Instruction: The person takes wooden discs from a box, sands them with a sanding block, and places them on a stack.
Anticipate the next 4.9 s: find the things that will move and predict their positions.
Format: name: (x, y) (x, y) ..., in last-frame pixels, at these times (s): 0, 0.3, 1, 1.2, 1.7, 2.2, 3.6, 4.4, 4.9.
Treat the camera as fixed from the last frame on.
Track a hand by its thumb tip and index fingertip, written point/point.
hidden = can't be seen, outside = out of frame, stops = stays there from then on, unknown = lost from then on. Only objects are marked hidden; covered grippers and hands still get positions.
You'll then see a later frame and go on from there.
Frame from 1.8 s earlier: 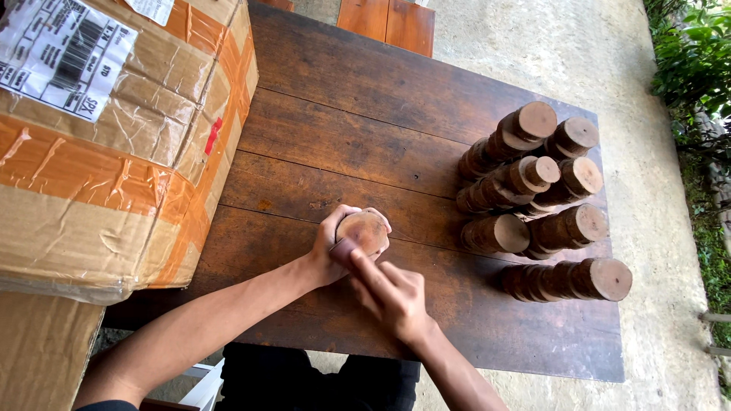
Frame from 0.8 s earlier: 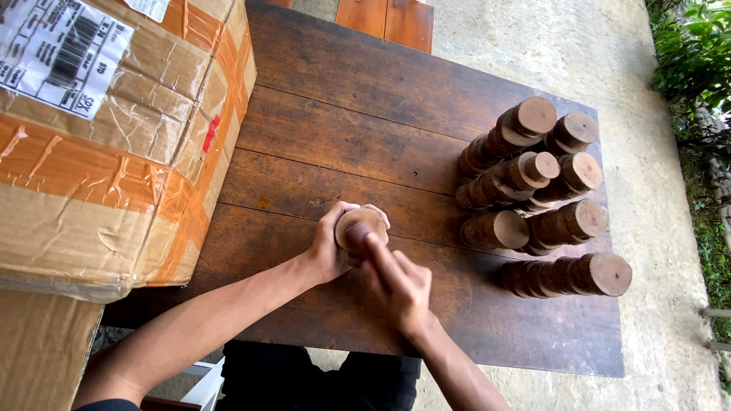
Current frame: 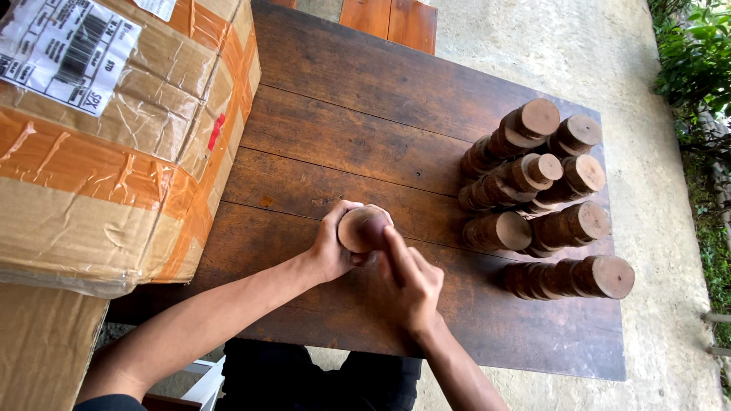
dark reddish sanding block: (382, 241) (354, 254) (364, 251) (398, 236) (395, 238) (395, 238) (384, 250) (397, 241) (396, 239)
right hand: (382, 253)/(384, 227) (361, 275)/(358, 253) (368, 270)/(368, 249) (396, 248)/(399, 222) (395, 250)/(398, 228) (395, 252)/(396, 226) (387, 267)/(388, 242) (398, 253)/(401, 228) (396, 252)/(401, 225)

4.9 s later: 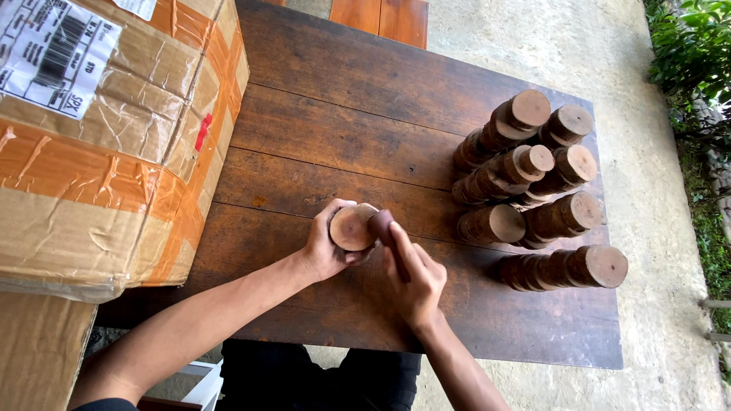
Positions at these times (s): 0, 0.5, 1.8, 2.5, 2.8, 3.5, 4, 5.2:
dark reddish sanding block: (387, 235) (387, 232) (345, 252) (380, 230) (345, 248) (384, 227) (377, 228) (343, 241)
right hand: (388, 248)/(392, 220) (387, 245)/(389, 219) (351, 273)/(348, 250) (379, 241)/(385, 214) (347, 266)/(346, 241) (384, 238)/(390, 210) (378, 240)/(384, 213) (347, 260)/(345, 235)

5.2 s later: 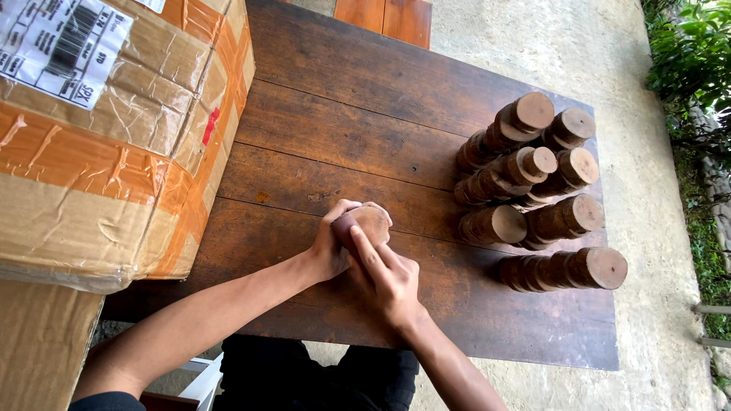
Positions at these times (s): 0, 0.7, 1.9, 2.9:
round wooden disc: (364, 227) (362, 227) (361, 226) (365, 173)
dark reddish sanding block: (349, 237) (374, 223) (380, 229) (400, 225)
left hand: (365, 203)/(380, 219) (359, 202)/(368, 223) (359, 198)/(368, 219) (353, 167)/(359, 154)
right hand: (353, 256)/(352, 231) (377, 236)/(379, 208) (380, 243)/(384, 215) (398, 237)/(409, 214)

